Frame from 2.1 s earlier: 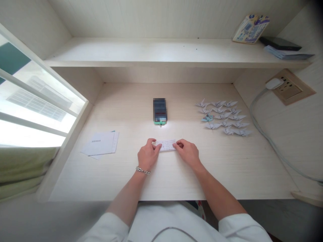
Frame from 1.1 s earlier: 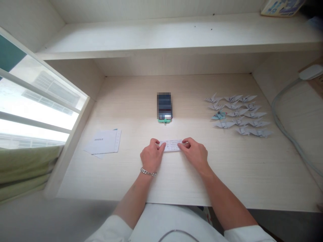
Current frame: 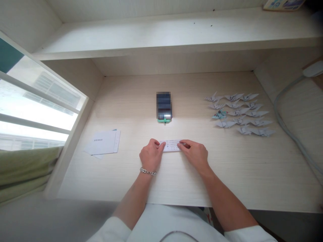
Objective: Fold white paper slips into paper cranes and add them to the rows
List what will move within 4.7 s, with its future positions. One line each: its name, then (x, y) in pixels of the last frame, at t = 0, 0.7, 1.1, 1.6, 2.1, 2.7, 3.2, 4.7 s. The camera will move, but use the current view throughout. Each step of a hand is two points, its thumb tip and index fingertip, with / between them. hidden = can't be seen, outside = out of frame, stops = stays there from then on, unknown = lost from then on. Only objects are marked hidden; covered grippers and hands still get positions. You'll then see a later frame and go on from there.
left hand: (164, 143)/(159, 146) (161, 141)/(158, 144) (161, 141)/(158, 144) (161, 141)/(157, 144) (161, 141)/(157, 144) (161, 141)/(157, 145) (161, 144)/(158, 145) (170, 149)/(169, 145)

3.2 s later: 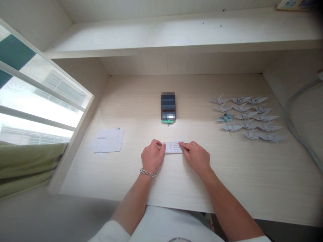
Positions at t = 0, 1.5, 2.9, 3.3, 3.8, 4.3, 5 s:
left hand: (164, 145)/(161, 146) (173, 150)/(172, 147) (169, 165)/(172, 158) (170, 160)/(172, 156) (174, 150)/(170, 144) (170, 155)/(167, 146) (170, 160)/(167, 152)
right hand: (183, 147)/(180, 144) (188, 147)/(186, 142) (180, 166)/(183, 153) (179, 165)/(180, 152) (179, 165)/(180, 152) (179, 167)/(178, 155) (180, 163)/(177, 155)

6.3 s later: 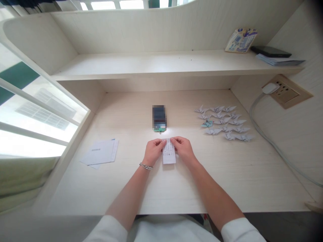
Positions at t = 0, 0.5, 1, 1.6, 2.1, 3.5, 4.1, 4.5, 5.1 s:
white printed paper slip: (169, 151) (167, 148) (163, 146) (166, 141) (166, 141) (169, 145) stops
left hand: (166, 142)/(168, 145) (165, 141)/(165, 145) (161, 140)/(161, 144) (165, 149)/(166, 143) (165, 152)/(167, 145) (164, 146)/(164, 146) stops
right hand: (172, 139)/(169, 141) (169, 140)/(168, 143) (164, 152)/(165, 151) (168, 147)/(167, 147) (168, 147)/(167, 146) (173, 143)/(173, 141) stops

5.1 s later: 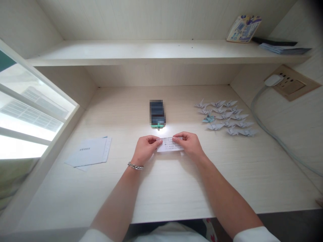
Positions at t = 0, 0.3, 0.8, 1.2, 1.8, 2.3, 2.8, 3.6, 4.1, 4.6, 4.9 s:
white printed paper slip: (169, 145) (169, 145) (168, 145) (168, 146) (169, 150) (168, 155) (168, 156) (167, 151) stops
left hand: (162, 142)/(162, 143) (162, 141)/(162, 143) (162, 141)/(161, 144) (163, 142)/(163, 143) (165, 145)/(165, 147) (168, 145)/(168, 147) (168, 144)/(168, 144) (165, 140)/(164, 141) (164, 138)/(163, 140) (162, 138)/(161, 140) (164, 139)/(164, 141)

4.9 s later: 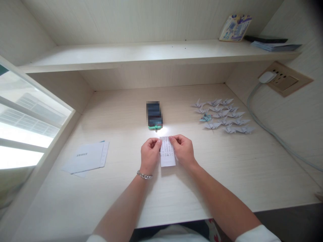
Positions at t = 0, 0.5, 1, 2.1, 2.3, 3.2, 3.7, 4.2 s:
white printed paper slip: (168, 152) (166, 151) (163, 148) (156, 144) (155, 145) (159, 140) (165, 145) (165, 152)
left hand: (161, 141)/(162, 143) (159, 139)/(160, 142) (155, 137)/(155, 140) (148, 135)/(149, 138) (147, 135)/(147, 137) (159, 140)/(158, 143) (158, 140)/(158, 143) (161, 142)/(162, 146)
right hand: (171, 137)/(170, 141) (169, 137)/(168, 141) (165, 140)/(167, 147) (161, 147)/(168, 156) (161, 148)/(169, 157) (168, 141)/(172, 149) (169, 143)/(168, 146) (168, 146)/(167, 148)

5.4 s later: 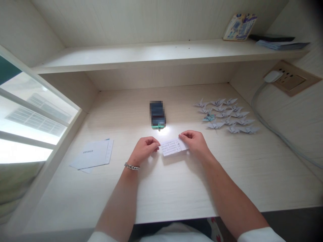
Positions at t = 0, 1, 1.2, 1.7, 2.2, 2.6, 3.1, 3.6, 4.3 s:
white printed paper slip: (173, 147) (167, 146) (169, 145) (168, 145) (166, 149) (164, 152) (165, 154) stops
left hand: (158, 145)/(161, 147) (168, 147)/(172, 147) (169, 153)/(174, 149) (165, 143)/(168, 140) (165, 144)/(166, 144) (165, 145)/(166, 144) (166, 146)/(167, 144) (166, 147)/(168, 145) (165, 149)/(170, 149)
right hand: (180, 136)/(179, 138) (177, 139)/(175, 137) (177, 137)/(175, 138) (178, 136)/(176, 138) (173, 143)/(171, 142) (173, 147)/(169, 144) (176, 147)/(171, 144) (176, 147)/(172, 144) (175, 146)/(171, 146)

